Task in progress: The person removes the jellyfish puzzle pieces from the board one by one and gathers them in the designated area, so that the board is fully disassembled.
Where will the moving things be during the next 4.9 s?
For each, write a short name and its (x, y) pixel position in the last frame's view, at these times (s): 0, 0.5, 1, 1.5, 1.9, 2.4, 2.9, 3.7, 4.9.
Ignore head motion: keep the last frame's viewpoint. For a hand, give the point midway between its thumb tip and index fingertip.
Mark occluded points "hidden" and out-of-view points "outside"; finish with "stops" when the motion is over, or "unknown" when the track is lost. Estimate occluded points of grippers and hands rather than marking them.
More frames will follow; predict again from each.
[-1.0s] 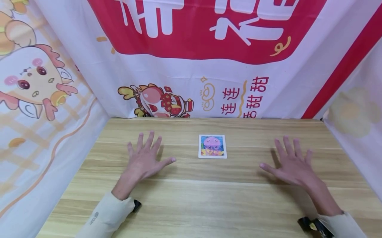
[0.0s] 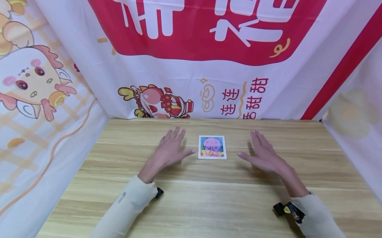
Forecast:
white jellyfish puzzle board: (213, 147) (213, 147) (212, 147) (212, 152) (213, 157) stops
blue and pink corner puzzle piece: (205, 141) (205, 141) (204, 141) (204, 145) (205, 150) stops
pink jellyfish face puzzle piece: (212, 141) (212, 141) (212, 141) (211, 145) (212, 150) stops
blue and pink corner puzzle piece: (220, 141) (220, 141) (219, 141) (219, 145) (220, 150) (221, 152) hidden hidden hidden
green and purple edge puzzle piece: (205, 147) (205, 147) (205, 147) (205, 152) (205, 157) stops
purple tentacle puzzle piece: (213, 147) (213, 147) (212, 147) (212, 152) (213, 157) stops
left hand: (186, 139) (192, 137) (199, 140) (199, 146) (201, 152) (200, 156) (200, 168) stops
right hand: (242, 141) (230, 138) (221, 142) (221, 148) (222, 154) (222, 156) (212, 149) (201, 150) (201, 151)

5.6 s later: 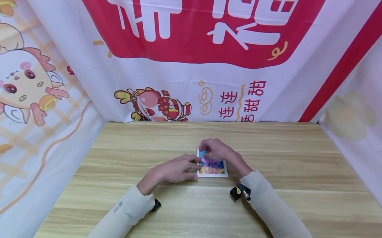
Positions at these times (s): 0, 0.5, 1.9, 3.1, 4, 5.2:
blue and pink corner puzzle piece: (202, 155) (203, 154) (232, 151) (235, 152) hidden hidden
right hand: (200, 154) (200, 152) (228, 147) (231, 147) (216, 150) (208, 155)

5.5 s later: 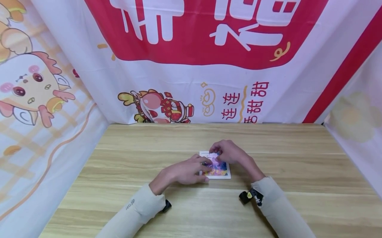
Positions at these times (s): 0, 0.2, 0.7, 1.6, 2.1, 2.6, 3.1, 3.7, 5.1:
pink jellyfish face puzzle piece: (214, 156) (214, 156) (213, 156) (229, 154) (240, 152) (249, 152) (250, 152) (251, 152) hidden
right hand: (210, 156) (210, 156) (211, 153) (224, 149) (237, 148) (245, 148) (246, 149) (246, 149) (222, 151)

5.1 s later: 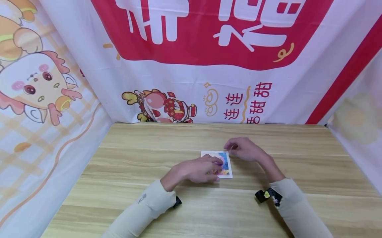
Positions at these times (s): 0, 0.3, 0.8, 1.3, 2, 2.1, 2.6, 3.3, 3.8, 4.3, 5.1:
blue and pink corner puzzle piece: (223, 157) (223, 157) (223, 156) (223, 157) (223, 157) (222, 156) (223, 155) (228, 154) (241, 154) (256, 154) (266, 154)
right hand: (224, 151) (222, 153) (219, 156) (219, 156) (218, 155) (218, 155) (219, 155) (225, 151) (238, 150) (252, 149) (261, 149)

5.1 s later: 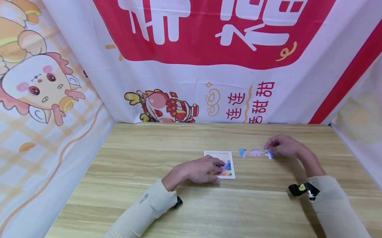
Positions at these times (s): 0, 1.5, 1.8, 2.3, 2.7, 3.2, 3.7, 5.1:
green and purple edge puzzle piece: hidden (210, 163) (210, 163) (210, 163) (210, 164) (210, 163) (210, 162) (239, 160)
left hand: (219, 176) (210, 178) (205, 181) stops
right hand: (264, 149) (228, 152) (218, 157) (209, 162) (208, 163) (208, 162) (207, 160) (235, 157)

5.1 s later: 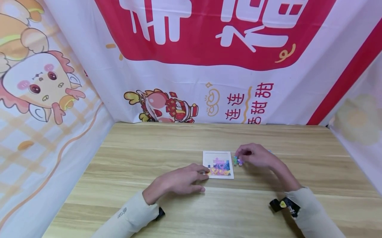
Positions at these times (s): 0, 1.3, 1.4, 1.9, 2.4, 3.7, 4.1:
right hand: (234, 157) (240, 159) (240, 159) (231, 157) (221, 159) (214, 162) (215, 162)

